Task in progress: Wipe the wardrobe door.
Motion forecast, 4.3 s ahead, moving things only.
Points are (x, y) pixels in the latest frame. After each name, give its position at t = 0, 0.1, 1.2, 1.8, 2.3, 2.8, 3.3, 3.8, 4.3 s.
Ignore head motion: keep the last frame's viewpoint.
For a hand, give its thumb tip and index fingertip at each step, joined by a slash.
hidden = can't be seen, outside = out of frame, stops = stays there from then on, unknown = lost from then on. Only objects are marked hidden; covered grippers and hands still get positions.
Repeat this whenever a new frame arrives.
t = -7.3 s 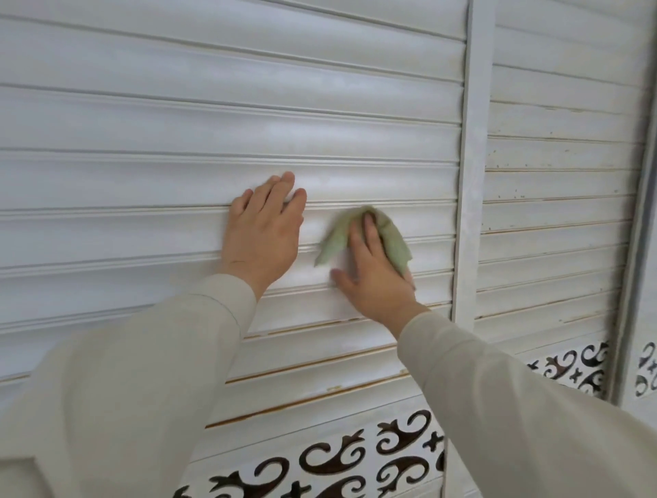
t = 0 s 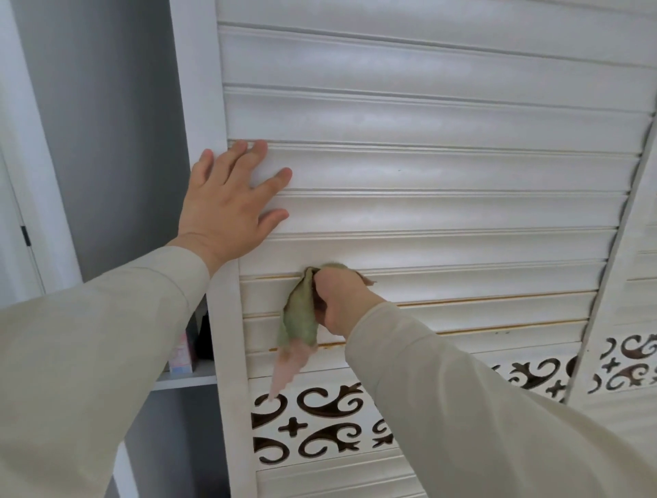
green cleaning cloth: (301, 313) (284, 316) (210, 289) (222, 318) (199, 285) (201, 288) (276, 307) (255, 317) (210, 325)
white louvered sliding wardrobe door: (421, 246) (424, 244) (406, 252) (387, 252) (391, 244) (374, 261) stops
left hand: (283, 207)/(281, 168) (279, 209)/(278, 167) (160, 266)/(158, 260) (209, 297)/(207, 279) (184, 296)/(189, 280) (213, 300)/(194, 284) (288, 317)/(261, 285) (251, 317)/(230, 295) (217, 332)/(186, 303)
right hand: (313, 280)/(307, 274) (297, 283)/(292, 276) (319, 241)/(317, 204) (302, 254)/(310, 203) (307, 248)/(318, 196) stops

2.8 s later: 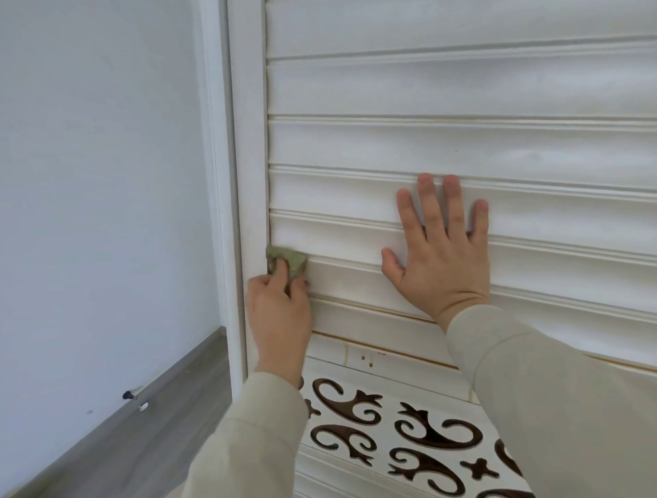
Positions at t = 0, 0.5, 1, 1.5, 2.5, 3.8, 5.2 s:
green cleaning cloth: (287, 263) (351, 298) (330, 303) (290, 298) (293, 299) (418, 346) (576, 369)
left hand: (294, 276)/(284, 258) (361, 312)/(341, 272) (325, 301)/(313, 276) (295, 306)/(275, 273) (288, 306)/(303, 294) (393, 336)/(415, 319) (559, 377)/(566, 359)
right hand: (391, 243)/(410, 186) (390, 243)/(408, 186) (391, 243)/(409, 187) (390, 243)/(409, 187) (394, 241)/(411, 188) (419, 259)/(413, 208) outside

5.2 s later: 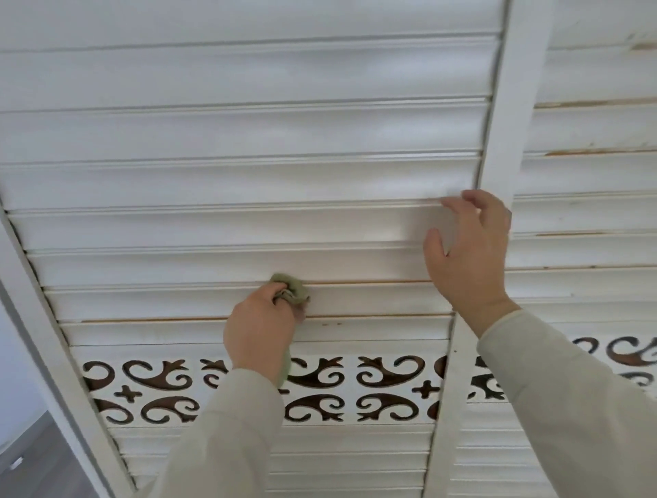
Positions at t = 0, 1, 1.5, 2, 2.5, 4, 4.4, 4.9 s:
green cleaning cloth: (292, 294) (446, 289) (384, 292) (357, 307) (346, 291) (414, 297) (402, 336) (418, 338)
left hand: (275, 302)/(290, 288) (440, 292)/(443, 284) (375, 299)/(379, 281) (337, 298)/(351, 280) (341, 295)/(343, 278) (400, 300)/(407, 291) (391, 329)/(400, 316) (403, 333)/(411, 312)
right hand: (436, 229)/(448, 202) (499, 226)/(484, 232) (500, 228)/(483, 234) (496, 229)/(484, 244) (462, 228)/(482, 244) (487, 269)/(478, 267) (487, 271)/(477, 270) (490, 271)/(477, 274)

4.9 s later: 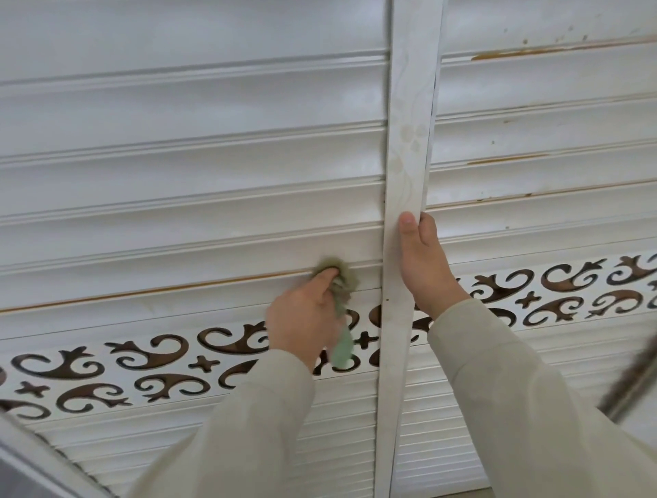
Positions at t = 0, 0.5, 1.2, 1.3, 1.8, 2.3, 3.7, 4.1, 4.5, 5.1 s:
green cleaning cloth: (341, 293) (363, 286) (286, 298) (238, 302) (249, 298) (168, 295) (8, 333) outside (68, 348) (66, 348)
left hand: (323, 289)/(334, 265) (347, 287)/(358, 264) (267, 295)/(278, 270) (218, 303)/(227, 280) (234, 294)/(251, 285) (156, 305)/(176, 295) outside/(0, 311) outside (64, 353)/(56, 345) (48, 327)/(48, 330)
right hand: (410, 211)/(401, 216) (408, 210)/(401, 215) (370, 241)/(409, 230) (336, 239)/(353, 222) (228, 241)/(232, 254) (171, 243)/(187, 253) outside outside outside outside

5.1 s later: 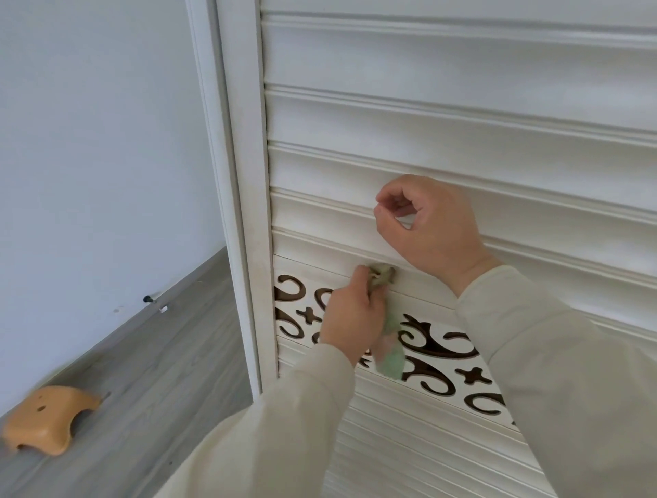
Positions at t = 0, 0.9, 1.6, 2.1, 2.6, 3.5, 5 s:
green cleaning cloth: (386, 308) (270, 289) (320, 197) (268, 242) (280, 257) (404, 321) (462, 303)
left hand: (375, 281)/(374, 283) (257, 274)/(258, 277) (306, 194)/(319, 181) (251, 227)/(257, 229) (271, 236)/(268, 232) (381, 307)/(407, 307) (434, 267)/(447, 268)
right hand: (382, 206)/(381, 202) (372, 201)/(374, 205) (375, 199)/(374, 209) (378, 170)/(371, 185) (375, 159)/(363, 181) (477, 202)/(460, 214) (609, 259)/(587, 282)

